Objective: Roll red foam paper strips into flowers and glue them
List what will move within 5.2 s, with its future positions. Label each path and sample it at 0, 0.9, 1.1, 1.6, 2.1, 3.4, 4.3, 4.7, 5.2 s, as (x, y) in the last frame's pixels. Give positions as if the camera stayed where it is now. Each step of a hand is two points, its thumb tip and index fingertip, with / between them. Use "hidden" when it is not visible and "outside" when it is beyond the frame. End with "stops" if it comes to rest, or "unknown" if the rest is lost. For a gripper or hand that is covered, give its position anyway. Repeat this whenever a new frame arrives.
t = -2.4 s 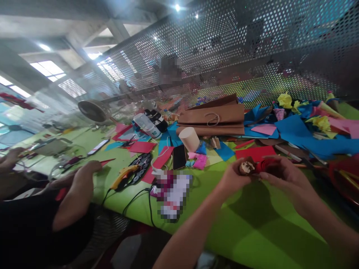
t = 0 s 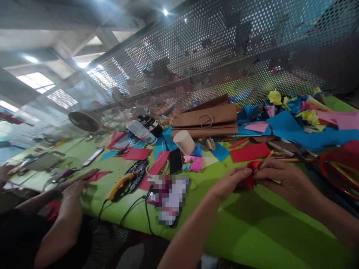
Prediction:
brown paper cone: (241, 183) (239, 184) (239, 185) hidden hidden hidden (249, 171) (235, 170) hidden
crumpled beige paper wad: hidden hidden hidden hidden hidden hidden (250, 173) (258, 167) (252, 168)
left hand: (253, 169)/(253, 174) (249, 164)/(252, 170) (248, 166)/(254, 172) (256, 172)/(254, 169) (252, 167)/(251, 164) (249, 165)/(251, 171) (254, 183)/(252, 166) (243, 172)/(237, 158) (247, 170)/(244, 166)
right hand: (257, 179)/(253, 183) (258, 183)/(250, 185) (257, 183)/(251, 186) (258, 178)/(251, 183) (255, 174)/(252, 174) (254, 174)/(258, 177) (260, 172)/(260, 173) (266, 162)/(266, 164) (261, 167)/(260, 161)

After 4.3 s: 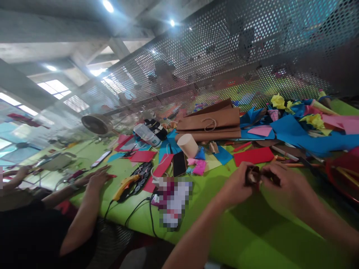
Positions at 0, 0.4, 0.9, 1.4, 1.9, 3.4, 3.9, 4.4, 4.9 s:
brown paper cone: (252, 175) (239, 174) hidden hidden hidden (234, 175) stops
crumpled beige paper wad: (253, 177) (262, 172) (255, 172) (254, 173) (256, 168) hidden hidden (275, 165) (269, 164)
left hand: (257, 188)/(255, 170) (246, 176)/(240, 162) (251, 174)/(247, 170) (252, 181)/(250, 170) (249, 168)/(245, 165) (260, 179)/(255, 193) (261, 184)/(250, 201) (206, 147)/(202, 136) (248, 180)/(240, 159)
right hand: (263, 176)/(263, 178) (269, 167)/(269, 168) (264, 171)/(263, 165) (261, 172)/(261, 171) (264, 167)/(265, 171) (258, 186)/(263, 189) unknown

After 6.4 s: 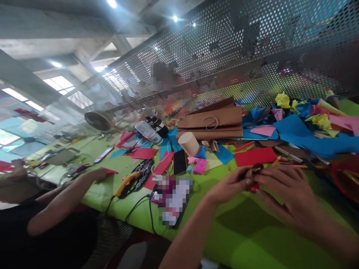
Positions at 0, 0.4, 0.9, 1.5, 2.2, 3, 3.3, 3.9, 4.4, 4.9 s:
left hand: (255, 182)/(258, 168) (251, 179)/(255, 165) (249, 178)/(254, 168) (249, 179)/(253, 167) (251, 181)/(257, 173) (249, 178)/(254, 168) (249, 177)/(253, 163) (248, 175)/(251, 165) (249, 178)/(255, 168) (246, 175)/(251, 165)
right hand: (260, 189)/(251, 178) (266, 182)/(259, 174) (266, 185)/(259, 176) (269, 181)/(261, 171) (261, 185)/(254, 171) (256, 186)/(249, 173) (263, 182)/(255, 168) (265, 183)/(256, 176) (263, 185)/(255, 179) (261, 184)/(251, 172)

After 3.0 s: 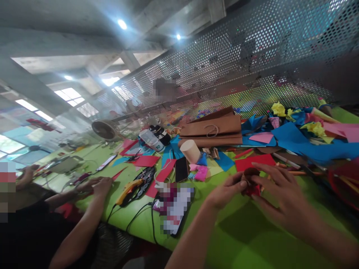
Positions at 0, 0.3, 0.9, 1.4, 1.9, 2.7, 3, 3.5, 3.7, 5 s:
left hand: (248, 184)/(253, 174) (248, 183)/(252, 169) (247, 181)/(250, 171) (248, 184)/(254, 174) (245, 181)/(251, 172) (262, 195)/(264, 191) (265, 196)/(266, 192) (247, 177)/(257, 177) (247, 176)/(259, 177) (242, 172)/(256, 175)
right hand: (256, 192)/(248, 179) (262, 187)/(254, 174) (263, 189)/(255, 182) (262, 191)/(254, 184) (260, 190)/(250, 177) (260, 193)/(254, 192) (259, 194)/(252, 191) (264, 188)/(255, 185) (260, 192)/(252, 186) (259, 192)/(249, 182)

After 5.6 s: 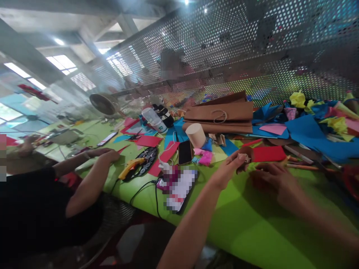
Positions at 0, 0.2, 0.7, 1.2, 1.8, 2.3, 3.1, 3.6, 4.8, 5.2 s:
red paper flower: (258, 180) (256, 182) (271, 165) (268, 167) (278, 160) (273, 170) (274, 170) (270, 171) (250, 159) (251, 167)
brown paper cone: (245, 156) (242, 154) (248, 156) (252, 160) (259, 164) (265, 174) (261, 175) (256, 175) hidden (249, 182)
crumpled beige paper wad: (245, 158) (241, 157) (247, 159) (252, 162) (259, 165) hidden hidden hidden hidden hidden
left hand: (246, 154)/(249, 159) (248, 156)/(248, 156) (251, 156)/(254, 159) (270, 174)/(261, 168) (273, 179)/(267, 162) (275, 186)/(273, 171) (280, 190)/(274, 172) (273, 174)/(268, 180) (253, 161)/(265, 164) (253, 169)/(266, 170)
right hand: (262, 179)/(251, 174) (267, 177)/(259, 178) (288, 168)/(287, 167) (282, 172)/(276, 165) (282, 171)/(285, 165) (271, 178)/(272, 177) (274, 180)/(272, 179) (275, 180)/(271, 181) (265, 174)/(264, 170) (264, 182)/(263, 178)

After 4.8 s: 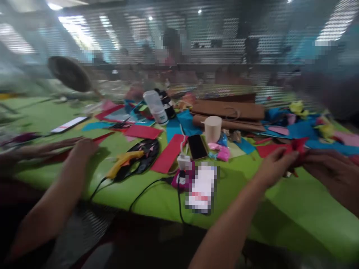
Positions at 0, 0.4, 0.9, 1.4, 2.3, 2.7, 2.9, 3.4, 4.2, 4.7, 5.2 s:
red paper flower: (297, 150) (310, 155) (311, 157) (312, 156) (316, 155) (322, 162) (317, 161) (302, 163) (312, 157) (311, 161) (310, 167)
brown paper cone: hidden (296, 171) (296, 173) (298, 174) (302, 171) (305, 170) (303, 173) hidden hidden (292, 174) (292, 175)
left hand: (301, 152)/(301, 157) (313, 158)/(308, 161) (314, 160)/(310, 161) (317, 160)/(312, 160) (311, 158)/(310, 167) (318, 164)/(310, 172) (315, 162)/(309, 170) (323, 166)/(312, 170) (312, 159)/(305, 165) (311, 158)/(306, 167) (307, 156)/(309, 170)
right hand: (303, 165)/(299, 162) (315, 171)/(311, 168) (319, 167)/(312, 167) (325, 166)/(323, 160) (307, 169)/(310, 169) (308, 177)/(302, 174) (317, 174)/(314, 170) (320, 160)/(320, 158) (310, 169)/(305, 166) (312, 175)/(304, 174) (311, 178)/(309, 175)

